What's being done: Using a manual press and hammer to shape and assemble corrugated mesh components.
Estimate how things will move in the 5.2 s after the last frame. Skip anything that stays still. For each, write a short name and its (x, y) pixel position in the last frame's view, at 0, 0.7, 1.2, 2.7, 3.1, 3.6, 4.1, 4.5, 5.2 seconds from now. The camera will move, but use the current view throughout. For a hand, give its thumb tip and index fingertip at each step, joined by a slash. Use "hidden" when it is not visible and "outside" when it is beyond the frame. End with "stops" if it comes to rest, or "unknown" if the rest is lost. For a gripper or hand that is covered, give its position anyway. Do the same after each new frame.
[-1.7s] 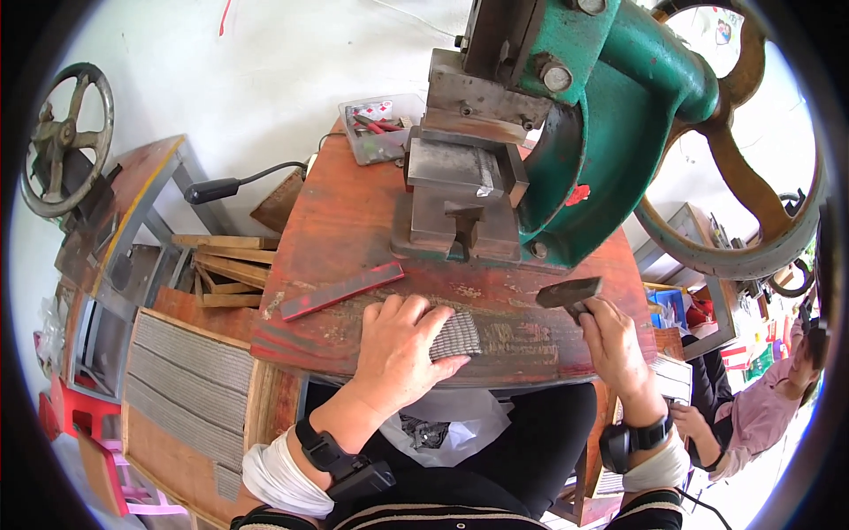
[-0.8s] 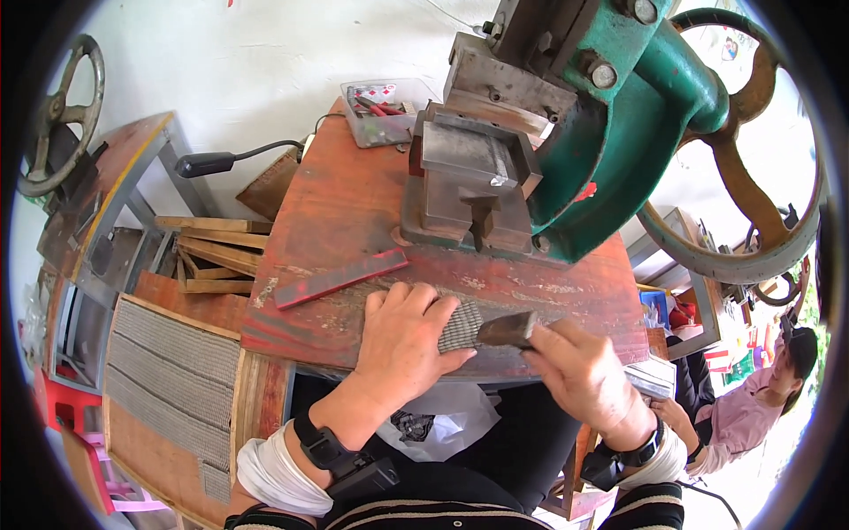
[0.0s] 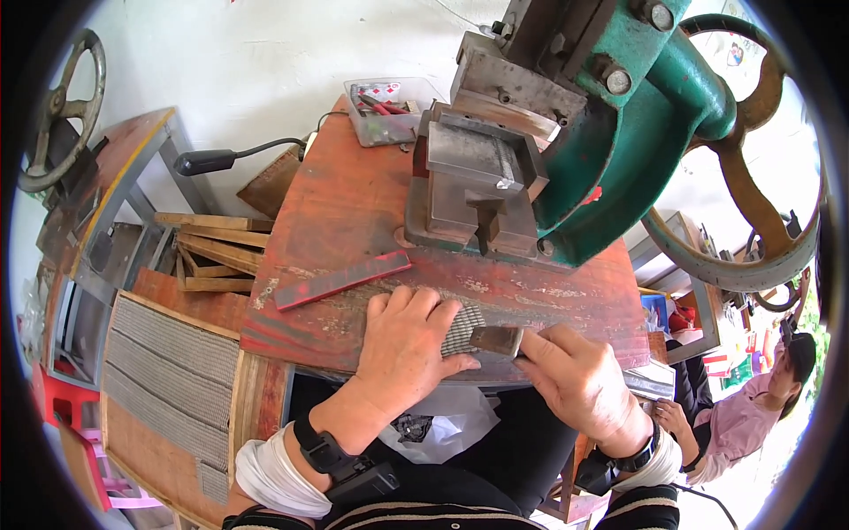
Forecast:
metal hammer with dark handle: (512, 347) (517, 346) (570, 322) (520, 352) (541, 358) (569, 326) (581, 328) (581, 328) (560, 322)
right hand: (520, 369)/(513, 329) (528, 367)/(521, 331) (558, 326)/(559, 299) (516, 370)/(513, 331) (528, 369)/(530, 332) (557, 331)/(559, 298) (479, 350)/(466, 289) (472, 362)/(461, 309) (543, 344)/(547, 304)

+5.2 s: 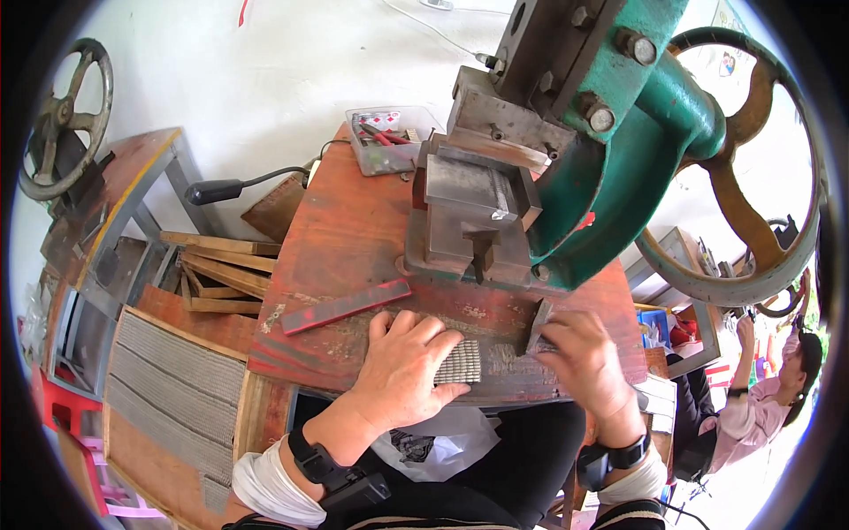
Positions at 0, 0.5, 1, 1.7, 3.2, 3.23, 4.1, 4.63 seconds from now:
metal hammer with dark handle: (554, 344) (518, 345) (526, 343) (503, 336) (578, 338) (576, 340) (589, 353) (589, 353)
left hand: (461, 391)/(458, 340) (462, 387)/(457, 339) (464, 386)/(458, 339) (462, 392)/(458, 342) (457, 401)/(450, 335) (456, 402)/(448, 335) (437, 401)/(437, 333) (435, 389)/(429, 335)
right hand: (540, 365)/(542, 327) (525, 365)/(518, 328) (520, 368)/(513, 335) (516, 361)/(510, 331) (568, 348)/(567, 321) (570, 346)/(569, 320) (468, 387)/(459, 339) (459, 391)/(441, 364)

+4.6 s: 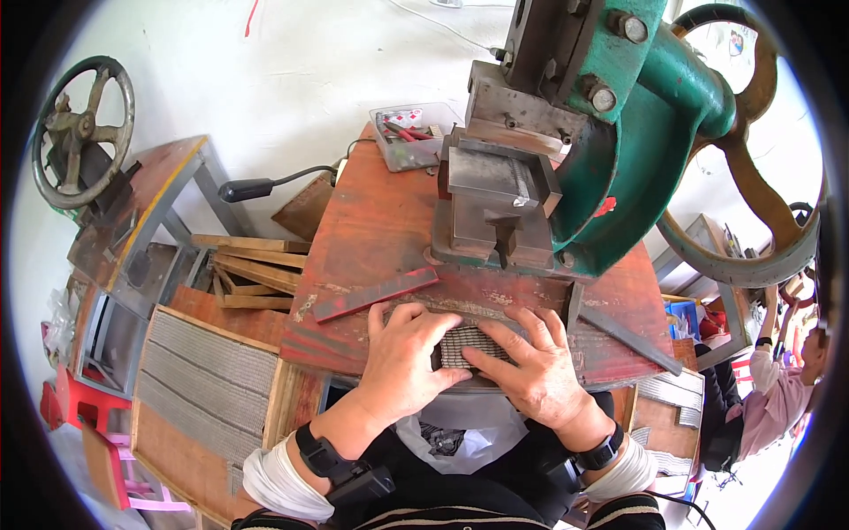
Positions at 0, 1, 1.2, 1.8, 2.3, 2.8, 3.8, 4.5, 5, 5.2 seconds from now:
single short metal mesh strip: hidden hidden hidden (511, 310) (531, 325) (533, 313) hidden hidden hidden hidden
left hand: (462, 375)/(456, 321) (466, 373)/(458, 321) (465, 374)/(459, 323) (465, 372)/(459, 323) (456, 373)/(450, 324) (466, 372)/(461, 320) (497, 343)/(475, 305) (470, 369)/(471, 306) (468, 367)/(477, 308) (465, 369)/(469, 315)
right hand: (485, 376)/(468, 350) (478, 339)/(469, 334) (485, 342)/(475, 339) (524, 319)/(524, 308) (534, 320)/(534, 310) (544, 323)/(546, 303) (315, 452)/(256, 425) (486, 366)/(481, 296) (481, 377)/(500, 290) (489, 362)/(486, 305)

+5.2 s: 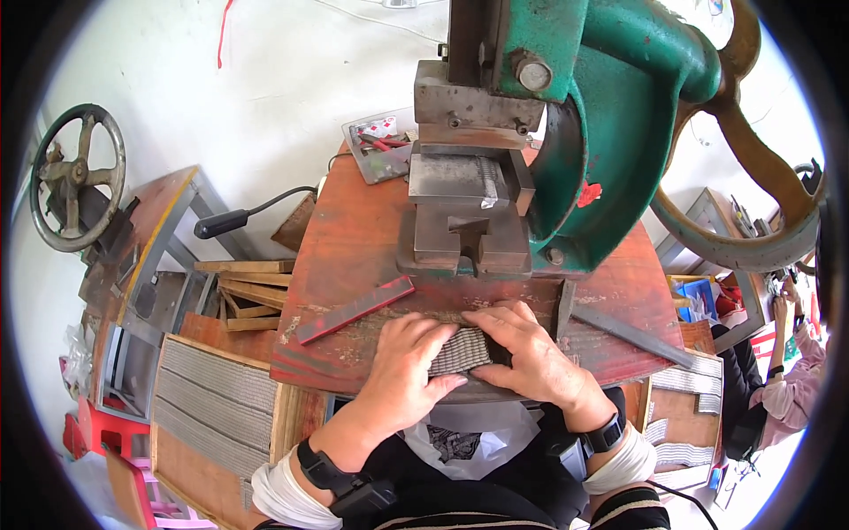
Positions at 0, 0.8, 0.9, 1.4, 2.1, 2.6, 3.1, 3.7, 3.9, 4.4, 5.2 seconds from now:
stack of corrugated metal mesh strips: (459, 351) (459, 355) (459, 352) (467, 356) (466, 357) (461, 353) (490, 352) (485, 352) (491, 349) (520, 346) (464, 352)
left hand: (455, 379)/(452, 325) (446, 379)/(450, 329) (450, 383)/(452, 331) (461, 385)/(459, 331) (465, 388)/(458, 333) (446, 378)/(443, 320) (487, 372)/(480, 331) (476, 375)/(473, 334) (485, 371)/(478, 333) (519, 369)/(501, 326) (455, 374)/(447, 329)
right hand: (479, 371)/(469, 313) (478, 378)/(475, 321) (477, 382)/(475, 323) (456, 416)/(501, 319) (483, 380)/(477, 314) (481, 380)/(492, 299) (509, 384)/(525, 292) (503, 377)/(514, 290) (512, 380)/(519, 287) (542, 378)/(545, 281) (482, 383)/(475, 322)

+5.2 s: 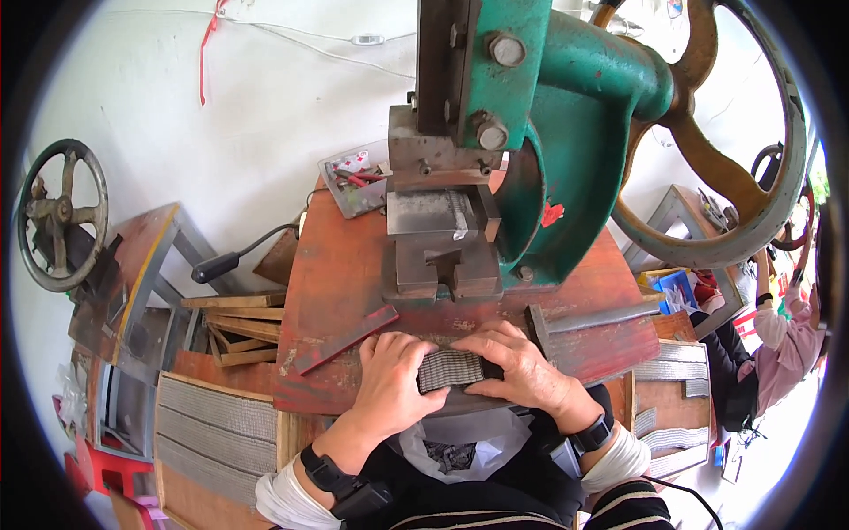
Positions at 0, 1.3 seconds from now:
left hand: (443, 390)/(432, 350) (463, 389)/(450, 350)
right hand: (469, 396)/(456, 342) (568, 341)/(565, 317)

